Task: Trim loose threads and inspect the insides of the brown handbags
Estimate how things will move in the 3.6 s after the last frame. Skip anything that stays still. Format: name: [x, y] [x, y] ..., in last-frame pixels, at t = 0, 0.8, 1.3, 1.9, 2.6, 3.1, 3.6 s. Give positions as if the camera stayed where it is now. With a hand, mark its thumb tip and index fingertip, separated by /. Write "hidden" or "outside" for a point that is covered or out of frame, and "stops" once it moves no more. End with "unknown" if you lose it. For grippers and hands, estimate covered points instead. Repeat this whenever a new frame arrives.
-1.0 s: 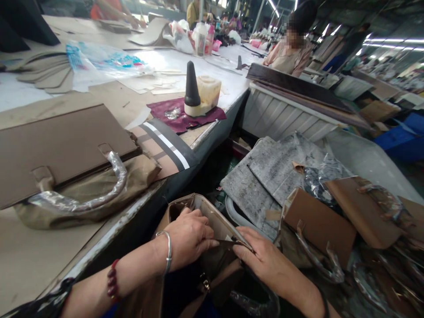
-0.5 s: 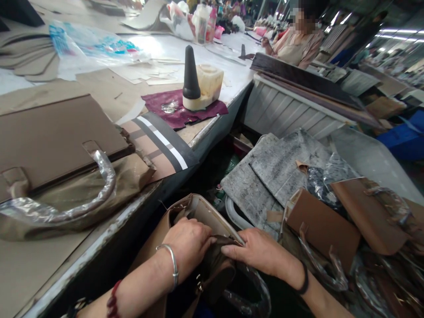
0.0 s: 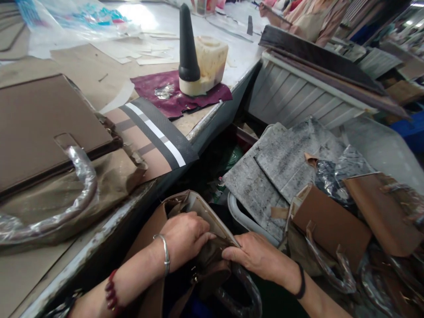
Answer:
brown handbag with olive fabric body: [193, 267] [199, 247] [199, 247] [200, 247] [199, 266] [195, 272] [196, 275]
left hand: [209, 237]/[198, 247] [218, 220]/[209, 228] [219, 221]/[211, 228] [219, 216]/[213, 224] [218, 229]/[214, 234] [209, 227]/[206, 223] [206, 221]/[201, 222]
right hand: [218, 253]/[231, 264] [223, 233]/[232, 254] [226, 235]/[230, 247] [225, 224]/[217, 222] [222, 236]/[221, 246] [223, 248]/[232, 260] [222, 254]/[233, 267]

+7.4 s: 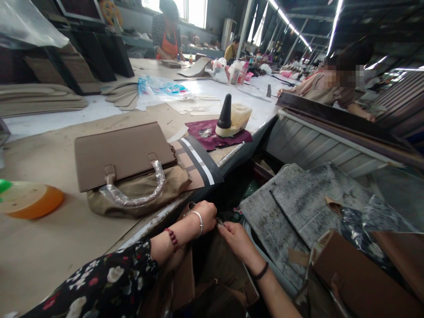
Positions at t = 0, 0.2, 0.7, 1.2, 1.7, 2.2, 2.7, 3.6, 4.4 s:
brown handbag with olive fabric body: [207, 276] [206, 273] [196, 273] [194, 281] [195, 277] [192, 268] [195, 264] [196, 263] [202, 259]
left hand: [209, 223]/[209, 225] [210, 225]/[209, 227] [181, 231]/[192, 204] [179, 238]/[186, 237] [182, 230]/[189, 231] [184, 226]/[191, 229] [184, 226]/[191, 230] [191, 218]/[195, 220] [199, 218]/[201, 222]
right hand: [215, 227]/[217, 241] [215, 227]/[208, 227] [220, 231]/[216, 242] [222, 236]/[216, 244] [217, 233]/[210, 235] [216, 226]/[216, 238] [215, 224]/[207, 221] [216, 225]/[209, 225] [214, 221]/[214, 228]

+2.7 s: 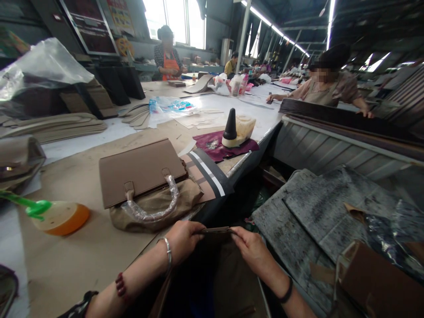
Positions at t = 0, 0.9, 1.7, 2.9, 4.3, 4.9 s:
brown handbag with olive fabric body: [212, 281] [212, 279] [218, 275] [214, 274] [222, 251] [223, 279]
left hand: [198, 240]/[205, 244] [204, 231]/[208, 233] [212, 231]/[214, 235] [209, 235]/[208, 235] [225, 223]/[221, 220] [221, 224]/[217, 227]
right hand: [228, 237]/[220, 234] [230, 238]/[222, 238] [228, 234]/[227, 241] [220, 229]/[220, 236] [230, 232]/[228, 237] [244, 243]/[234, 236]

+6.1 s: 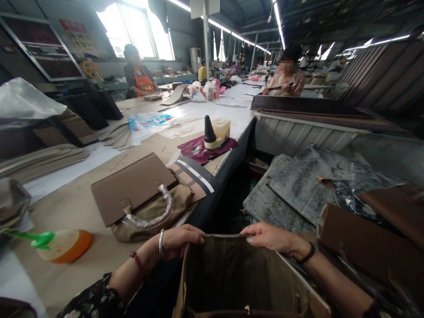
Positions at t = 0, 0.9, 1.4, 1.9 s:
brown handbag with olive fabric body: [238, 284] [231, 287] [228, 281] [227, 277]
left hand: [202, 247]/[210, 249] [210, 237]/[211, 254] unknown

